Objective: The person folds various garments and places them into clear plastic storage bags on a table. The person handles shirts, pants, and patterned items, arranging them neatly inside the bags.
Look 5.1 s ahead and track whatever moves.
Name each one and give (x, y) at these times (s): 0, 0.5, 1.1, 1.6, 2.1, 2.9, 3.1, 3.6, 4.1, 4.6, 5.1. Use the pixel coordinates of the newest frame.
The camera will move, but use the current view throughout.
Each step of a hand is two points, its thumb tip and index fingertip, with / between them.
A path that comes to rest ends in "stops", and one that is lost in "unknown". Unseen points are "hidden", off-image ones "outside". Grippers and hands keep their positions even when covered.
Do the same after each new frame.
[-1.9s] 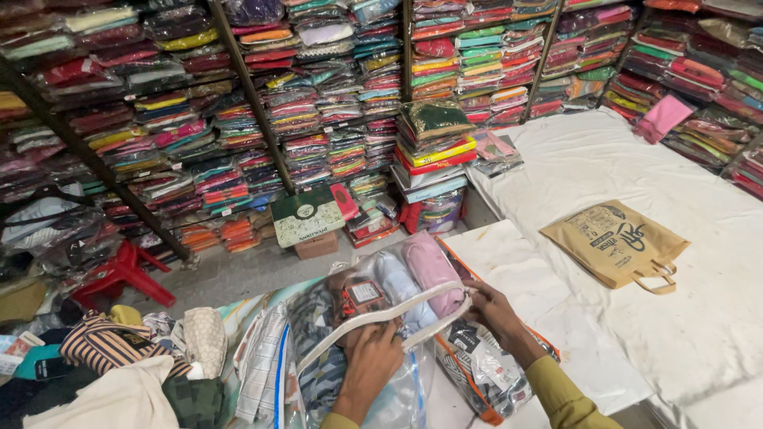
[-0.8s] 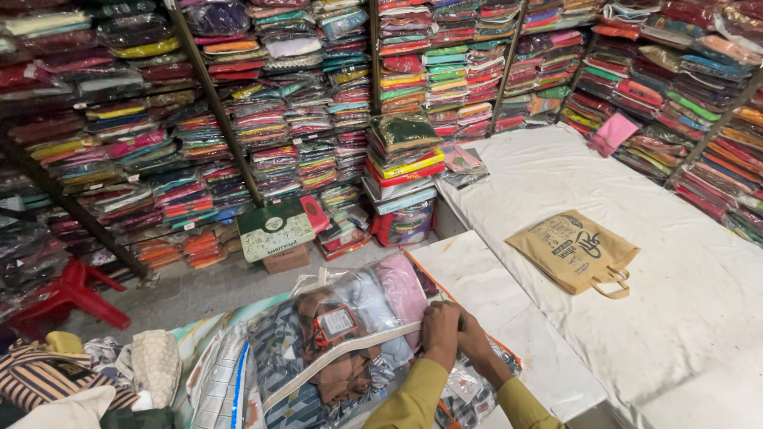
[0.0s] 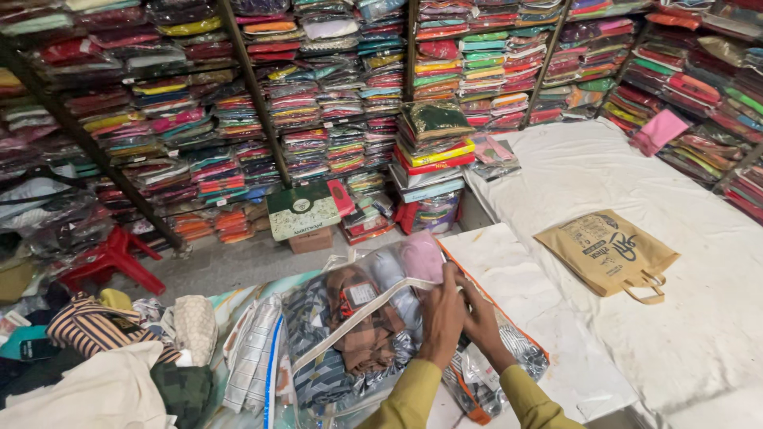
clear white-zippered bag filled with clothes: (362, 319) (361, 322) (367, 328) (367, 333) (356, 320) (355, 336) (357, 335) (356, 340) (348, 336) (320, 354) (311, 341)
left hand: (454, 296)/(449, 270) (439, 307)/(434, 286) (413, 338)/(403, 325) (392, 402)/(385, 376) (352, 339)/(350, 322) (410, 345)/(409, 332) (412, 338)/(409, 326) (407, 347)/(405, 340) (366, 353)/(369, 342) (302, 369)/(302, 351) (299, 344)/(289, 335)
right hand: (453, 306)/(457, 278) (455, 325)/(462, 285) (454, 319)/(452, 293) (426, 379)/(404, 324) (393, 351)/(400, 298) (406, 359)/(408, 308) (414, 358)/(411, 306) (423, 369)/(407, 330) (415, 353)/(390, 316) (386, 335)/(376, 295) (327, 345)/(316, 287)

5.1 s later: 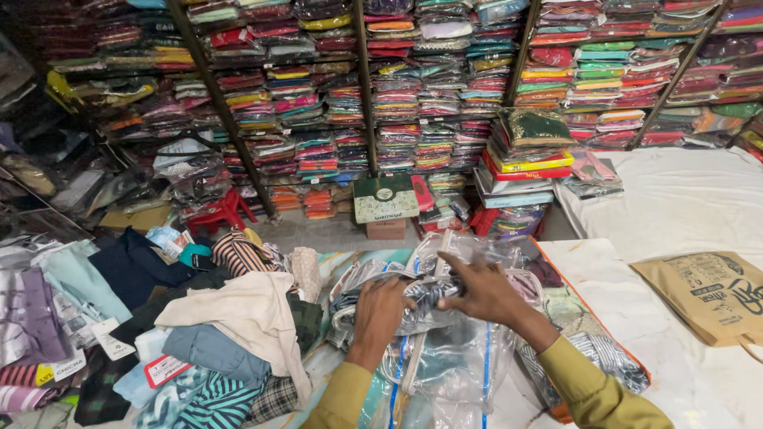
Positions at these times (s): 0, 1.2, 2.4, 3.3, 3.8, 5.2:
left hand: (413, 300)/(405, 291) (405, 284)/(408, 281) (413, 281)/(412, 283) (371, 308)/(369, 297) (370, 296)/(368, 281) (324, 313)/(328, 301)
right hand: (441, 305)/(443, 252) (420, 312)/(434, 244) (423, 311)/(435, 246) (394, 300)/(403, 253) (385, 294)/(386, 251) (398, 286)/(401, 248)

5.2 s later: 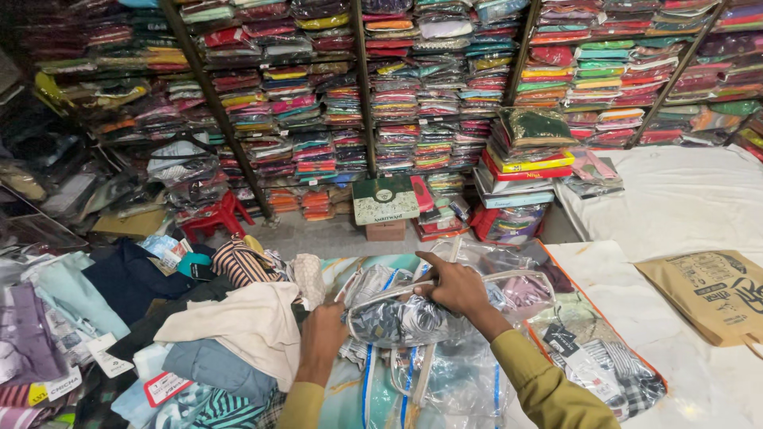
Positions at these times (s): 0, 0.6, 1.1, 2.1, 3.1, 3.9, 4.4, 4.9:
clear white-zippered bag filled with clothes: (446, 305) (400, 296) (403, 302) (402, 332) (616, 369) (703, 295) (697, 292) outside
empty clear bag with white trim: (459, 363) (459, 363) (459, 363) (459, 363) (459, 363) (459, 363) (459, 363) (498, 313)
left hand: (338, 319)/(342, 306) (352, 318)/(344, 307) (364, 315)/(355, 305) (350, 358)/(345, 349) (459, 343)/(439, 304) (609, 319)/(603, 274) (637, 350)/(595, 297) (498, 327)/(490, 299)
right hand: (417, 292)/(419, 253) (358, 291)/(347, 267) (367, 286)/(349, 252) (361, 310)/(336, 292) (551, 308)/(545, 290) (662, 314)/(664, 305) (639, 318)/(654, 294) (575, 279)/(583, 263)

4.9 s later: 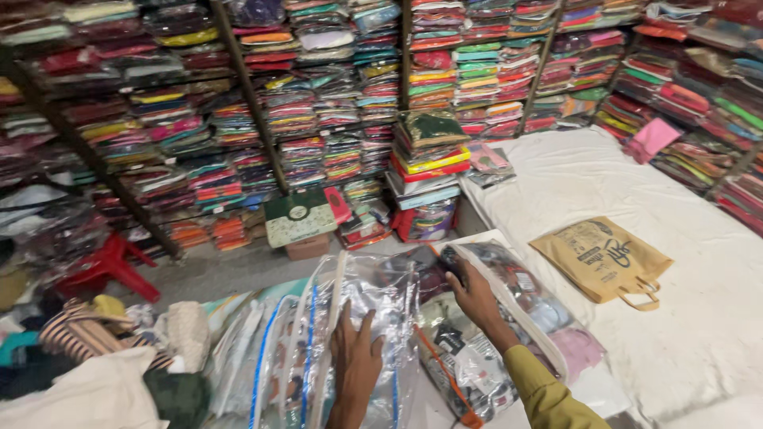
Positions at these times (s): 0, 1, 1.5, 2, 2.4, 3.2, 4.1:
clear white-zippered bag filled with clothes: (525, 307) outside stops
empty clear bag with white trim: (364, 334) (359, 326) (391, 326) (393, 326) (323, 355) stops
clear bag with blue trim: (304, 357) (304, 357) (329, 399) (202, 373) (298, 266) (451, 325) (414, 328)
white shirt with orange and navy pattern: hidden (238, 400) (238, 400) (238, 400) (272, 375) (309, 349) (231, 361)
left hand: (383, 341)/(371, 314) (400, 364)/(385, 336) (292, 412)/(259, 403) (148, 409)/(147, 382) (285, 357)/(289, 334) (339, 385)/(295, 348) (165, 386)/(154, 370)
right hand: (449, 276)/(456, 258) (359, 305)/(354, 260) (418, 329)/(429, 303) (413, 333)/(411, 309) (412, 305)/(398, 272) (423, 336)/(416, 307) (281, 363)/(301, 327)

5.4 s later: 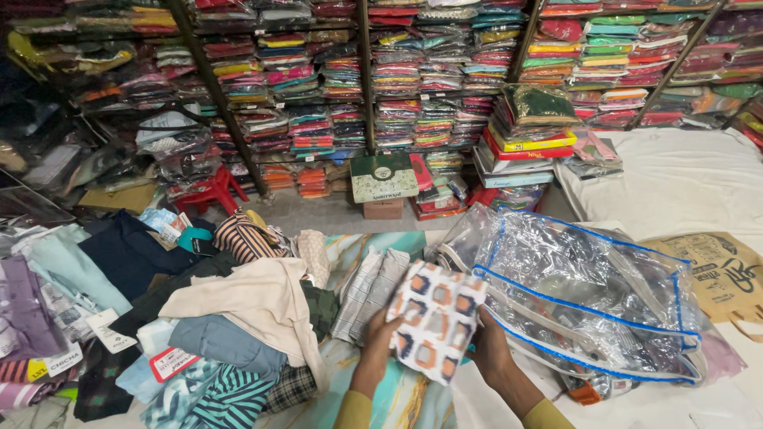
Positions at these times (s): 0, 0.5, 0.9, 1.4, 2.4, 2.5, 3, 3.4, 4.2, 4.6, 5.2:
white shirt with orange and navy pattern: (434, 319) (404, 313) (402, 246) (406, 247) (393, 310) (390, 312) (382, 304) (377, 291) (380, 274) (391, 260) (547, 256)
left hand: (402, 321)/(407, 306) (361, 311)/(364, 312) (378, 317)/(358, 304) (325, 328)/(342, 326) (392, 373)/(401, 352) (389, 365)/(398, 353) (390, 357)/(389, 334) (375, 324)/(375, 318) (361, 277)/(358, 286) (370, 265)/(388, 267) (483, 262)/(482, 239)
right hand: (477, 305)/(454, 310) (425, 319)/(446, 286) (422, 233)/(441, 175) (428, 259)/(460, 231) (434, 357)/(433, 353) (443, 348)/(482, 320) (414, 335)/(402, 329) (392, 343)/(384, 311) (406, 286)/(418, 281) (391, 250)/(385, 246) (559, 245)/(531, 249)

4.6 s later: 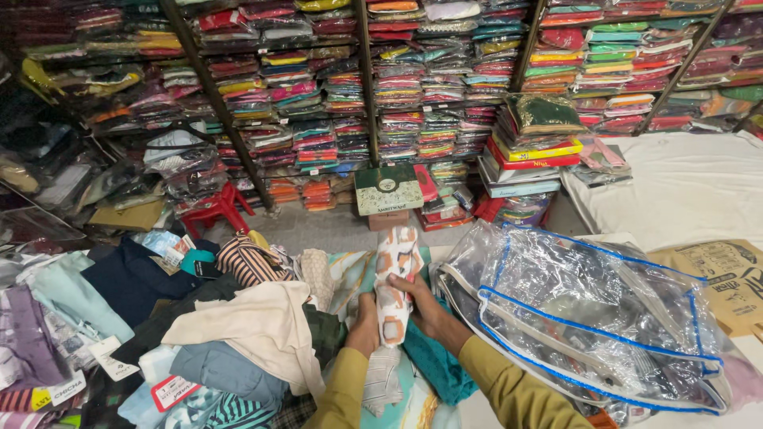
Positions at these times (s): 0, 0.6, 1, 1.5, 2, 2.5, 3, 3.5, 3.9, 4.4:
clear bag with blue trim: (598, 317) (598, 317) (569, 311) (628, 324) (616, 305) (622, 299) (640, 299) (630, 307) stops
white shirt with orange and navy pattern: (396, 284) (559, 281) (610, 334) (611, 364) (683, 289) (686, 283) (688, 291) stops
white pinstriped shirt: (381, 379) (381, 379) (381, 379) (381, 379) (381, 379) (381, 379) (381, 379) (375, 347) (381, 330) (455, 295)
left hand: (374, 287)/(394, 288) (491, 287)/(490, 262) (495, 290)/(508, 278) (556, 286)/(565, 268) (552, 325)/(577, 308) (541, 328)/(565, 307) (538, 344)/(536, 297) (401, 378)/(373, 336) (398, 349)/(356, 324) (421, 302)/(401, 275)
right hand: (395, 277)/(388, 271) (571, 270)/(542, 274) (620, 316)/(594, 319) (630, 384)/(592, 338) (660, 268)/(686, 247) (655, 275)/(660, 244) (591, 348)/(574, 334) (450, 357)/(432, 340) (380, 325)/(377, 325) (480, 277)/(437, 287)

